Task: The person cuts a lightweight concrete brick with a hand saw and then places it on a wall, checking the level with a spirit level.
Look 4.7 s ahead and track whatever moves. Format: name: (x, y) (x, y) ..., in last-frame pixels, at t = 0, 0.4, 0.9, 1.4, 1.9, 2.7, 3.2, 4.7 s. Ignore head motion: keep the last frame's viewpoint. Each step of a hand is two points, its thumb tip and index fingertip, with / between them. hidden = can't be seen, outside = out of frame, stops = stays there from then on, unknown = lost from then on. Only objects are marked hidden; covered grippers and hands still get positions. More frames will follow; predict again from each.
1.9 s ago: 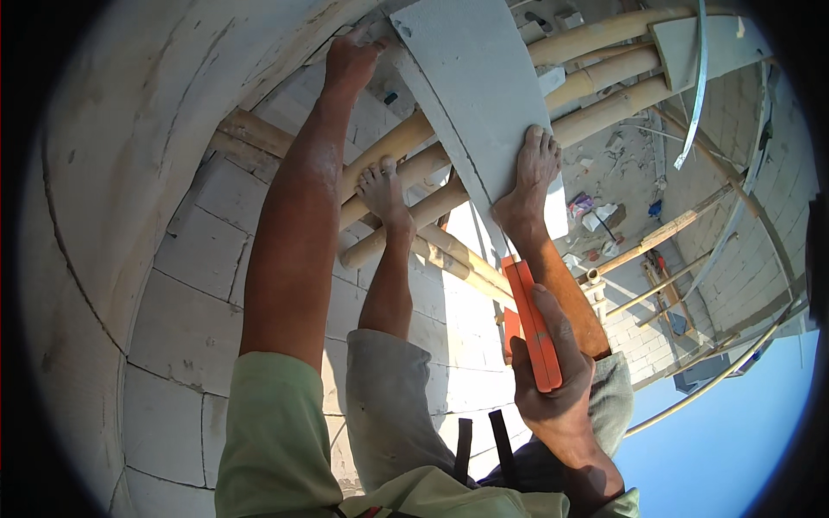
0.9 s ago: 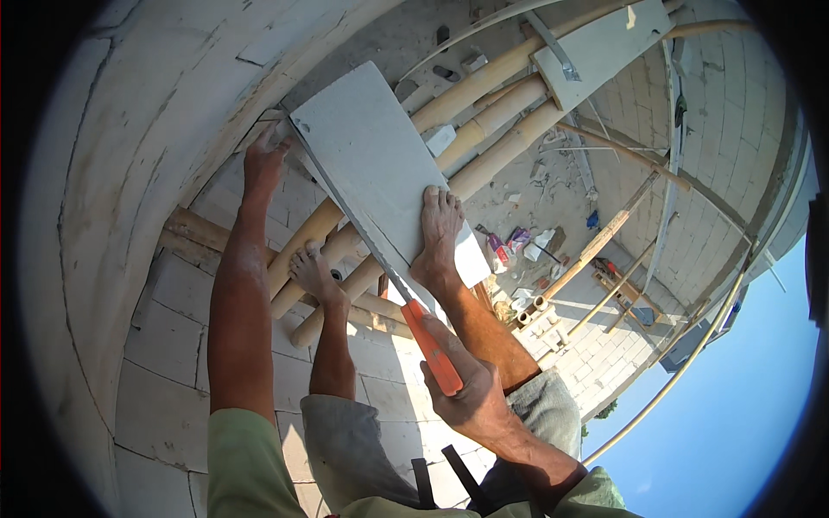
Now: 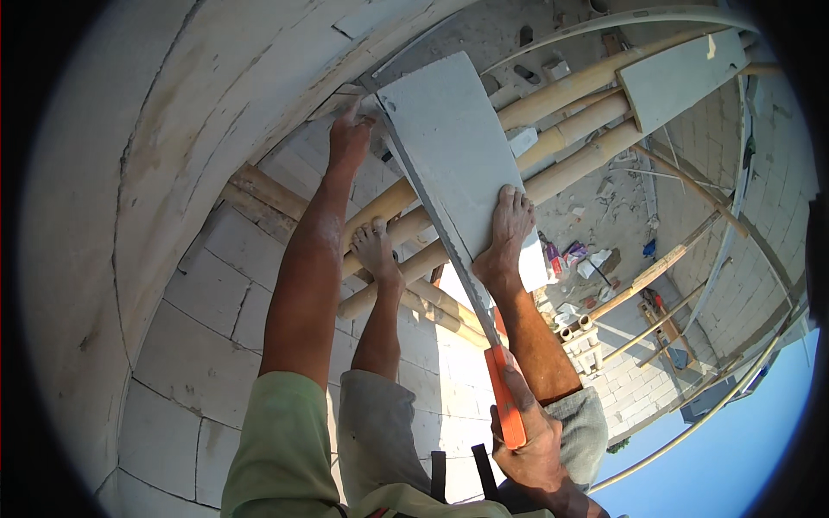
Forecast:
hand saw with orange handle: (488, 330) (486, 304) (471, 294) (431, 209) (421, 193) (446, 227) (432, 200) (439, 216)
left hand: (373, 115)/(361, 99) (375, 118)/(360, 106) (361, 196)/(353, 185) (378, 203)/(381, 197) (340, 151)/(331, 141) (364, 386)/(350, 361) (377, 408)/(362, 384) (369, 402)/(357, 377)
right hand: (499, 416)/(512, 359) (494, 408)/(507, 358) (489, 382)/(501, 331) (451, 304)/(459, 250) (435, 262)/(446, 212) (461, 293)/(466, 243) (446, 272)/(456, 215) (450, 283)/(455, 232)

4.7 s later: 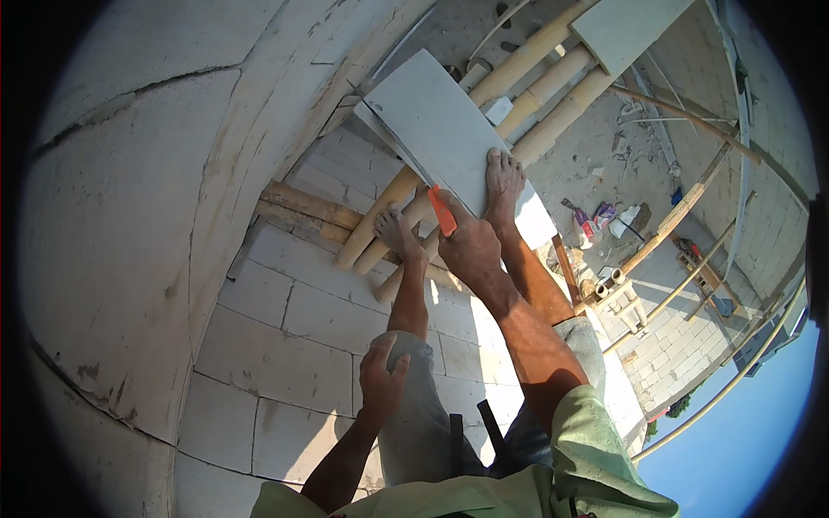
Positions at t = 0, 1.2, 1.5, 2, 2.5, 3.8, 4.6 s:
hand saw with orange handle: (429, 184) (481, 244) (432, 189) (431, 189) (426, 181) (487, 255) (450, 209)
right hand: (450, 236)/(445, 194) (491, 291)/(493, 247) (454, 241)/(451, 207) (452, 233)/(451, 201) (442, 224)/(440, 189) (497, 298)/(498, 245) (462, 266)/(465, 231)

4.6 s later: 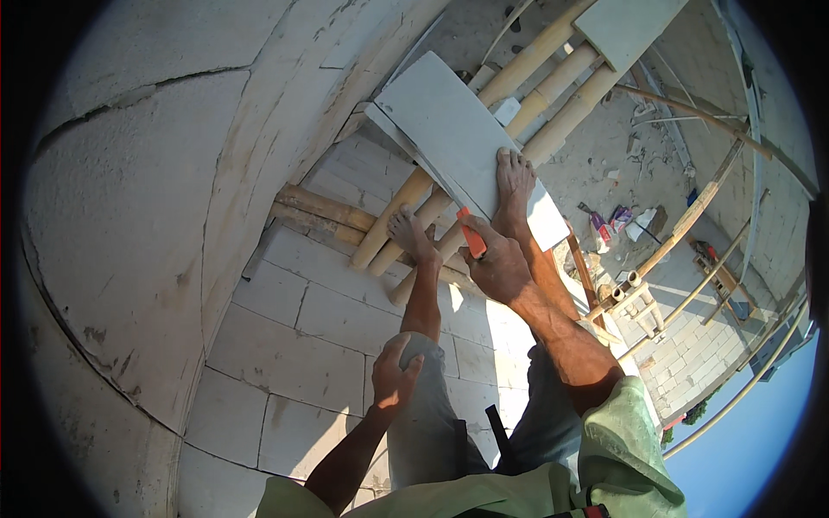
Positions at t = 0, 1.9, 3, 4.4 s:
hand saw with orange handle: (460, 207) (450, 190) (450, 193) (478, 213)
left hand: (418, 356)/(405, 337) (417, 361)/(404, 339) (410, 275)/(398, 262) (356, 310)/(346, 296)
right hand: (472, 263)/(475, 229) (462, 231)/(457, 198) (477, 250)/(472, 216) (495, 268)/(489, 228)

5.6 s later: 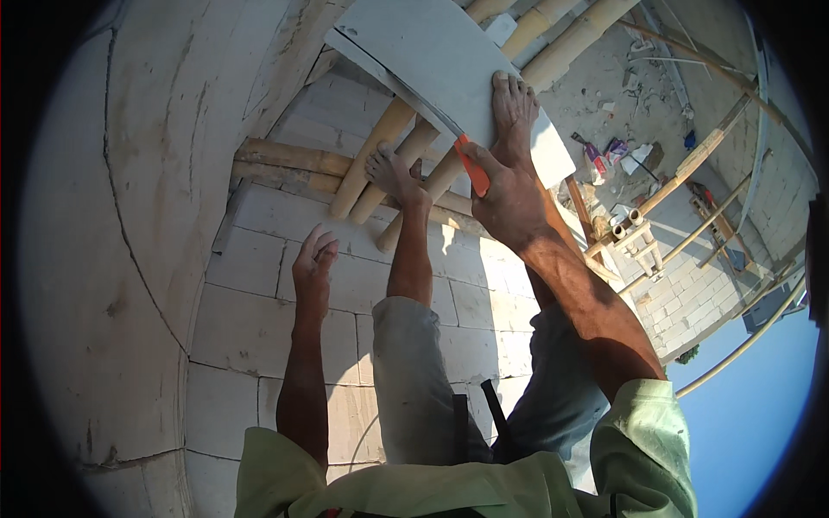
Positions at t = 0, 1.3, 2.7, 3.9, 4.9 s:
hand saw with orange handle: (457, 133) (446, 131) (455, 134) (489, 188) (585, 134)
left hand: (329, 246)/(319, 227) (337, 243)/(327, 220) (355, 243)/(344, 222) (315, 277)/(306, 257) (479, 135)/(459, 136)
right hand: (479, 194)/(470, 150) (464, 192)/(454, 149) (482, 197)/(470, 154) (516, 279)/(514, 217) (486, 123)/(504, 76)

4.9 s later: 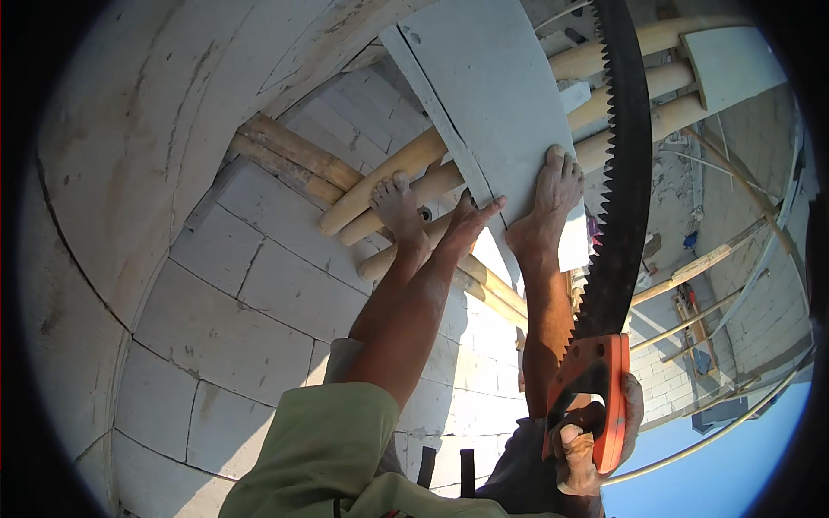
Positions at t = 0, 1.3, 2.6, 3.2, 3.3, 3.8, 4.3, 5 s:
hand saw with orange handle: (622, 246) (671, 246) (702, 287) (603, 345) (608, 345) (631, 282) (627, 286) (539, 276)
large lightweight concrete brick: (505, 127) (505, 127) (508, 120) (503, 122) (508, 128) (505, 131) (505, 142) (484, 134)
left hand: (507, 201)/(483, 190) (431, 106)/(400, 101) (460, 87)/(471, 24) (450, 67)/(469, 7) (446, 70)/(460, 9) (422, 77)/(426, 16) (403, 87)/(398, 26) (430, 22)/(408, 12)
right hand: (523, 195)/(562, 152) (526, 208)/(556, 159) (531, 204)/(565, 156) (545, 225)/(590, 193) (580, 318)/(616, 296) (606, 313)/(621, 306) (603, 302)/(610, 300) (574, 260)/(575, 252)

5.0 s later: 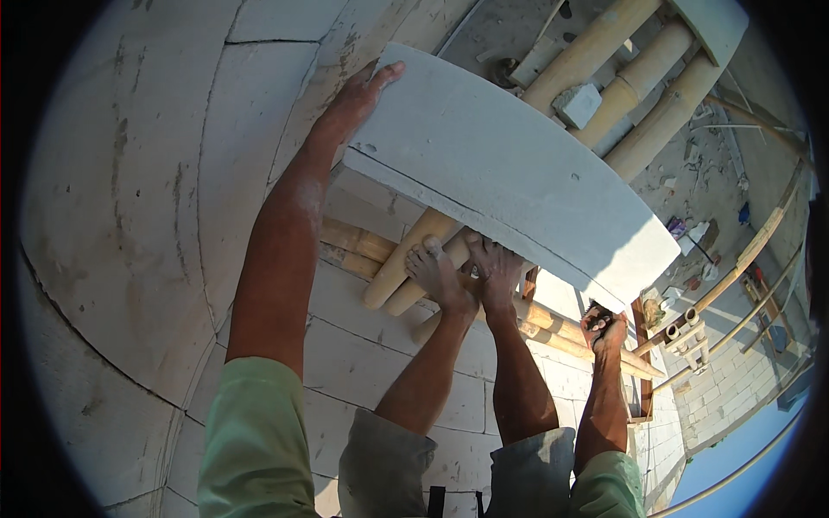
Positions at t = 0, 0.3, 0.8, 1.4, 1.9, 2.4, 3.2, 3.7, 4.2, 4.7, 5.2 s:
hand saw with orange handle: (598, 311) (602, 312) (660, 275) (651, 268) (643, 269) (685, 276) (687, 262) (723, 309) hidden hidden hidden
large lightweight concrete brick: (505, 175) (508, 171) (539, 190) (547, 195) (545, 193) (557, 204) (578, 197) (597, 226) (691, 219) (688, 210) (712, 261)
left hand: (405, 73)/(387, 68) (400, 74)/(382, 66) (374, 143)/(382, 145) (374, 123)/(385, 121) (372, 125)/(388, 126) (347, 171)/(361, 162) (395, 143)/(411, 144) (376, 186)/(391, 178) (473, 152)/(480, 139) (471, 146)/(474, 141) (467, 108)/(450, 99)
right hand: (633, 284)/(632, 275) (639, 281)/(635, 269) (684, 249)/(679, 236) (681, 239)/(679, 230) (673, 237)/(663, 226) (724, 233)/(712, 216) (697, 229)/(688, 215) (495, 250)/(518, 235) (492, 249)/(504, 223) (483, 269)/(497, 239) unknown

